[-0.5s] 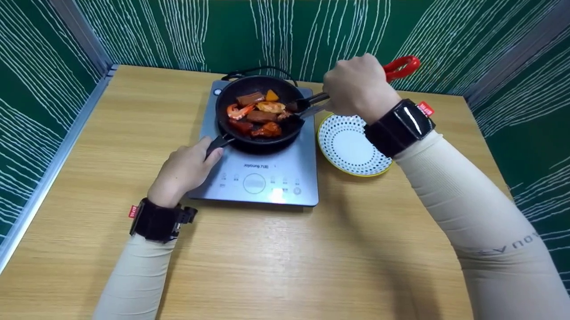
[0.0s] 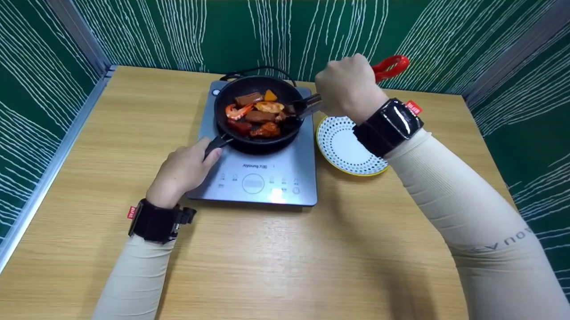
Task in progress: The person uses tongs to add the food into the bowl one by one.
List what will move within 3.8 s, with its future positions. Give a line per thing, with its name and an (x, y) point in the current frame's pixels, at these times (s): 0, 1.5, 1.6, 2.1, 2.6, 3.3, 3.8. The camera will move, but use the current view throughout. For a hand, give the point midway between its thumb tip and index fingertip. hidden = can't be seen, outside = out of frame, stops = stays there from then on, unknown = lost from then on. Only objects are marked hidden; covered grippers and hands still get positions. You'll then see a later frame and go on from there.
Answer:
metal tongs with red handle: (346, 86) (403, 130) (401, 135) (397, 147) (390, 152) (387, 154) (386, 154)
right hand: (350, 96) (401, 122) (401, 126) (396, 138) (390, 145) stops

